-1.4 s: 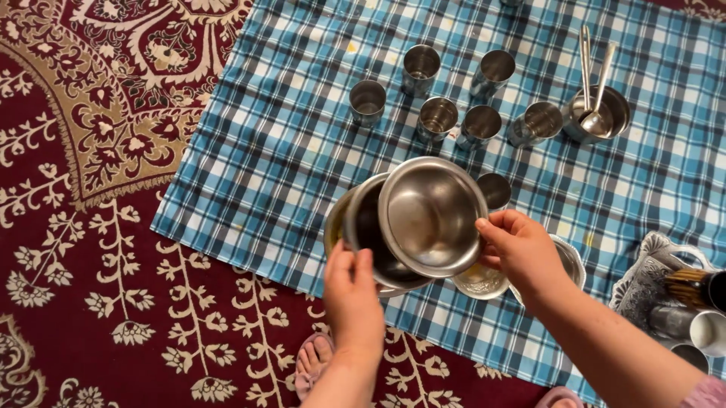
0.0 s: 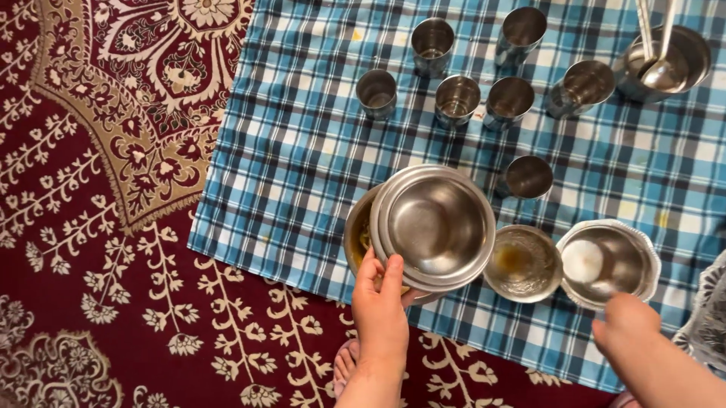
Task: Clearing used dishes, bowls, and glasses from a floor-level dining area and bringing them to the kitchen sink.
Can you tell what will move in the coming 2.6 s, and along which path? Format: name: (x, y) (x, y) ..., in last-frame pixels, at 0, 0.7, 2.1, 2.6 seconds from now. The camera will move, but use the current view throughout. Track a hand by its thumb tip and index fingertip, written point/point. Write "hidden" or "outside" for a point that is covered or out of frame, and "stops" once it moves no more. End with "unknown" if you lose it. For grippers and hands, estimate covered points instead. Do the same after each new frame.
stack of steel bowls: (431, 231) (457, 214) hidden hidden
small plain steel bowl: (436, 226) (463, 208) hidden hidden
steel bowl with scalloped rim: (607, 265) (621, 164) hidden hidden
left hand: (394, 260)/(399, 272) (422, 244)/(425, 262) unknown
right hand: (621, 285)/(626, 291) (672, 216)/(679, 211) unknown

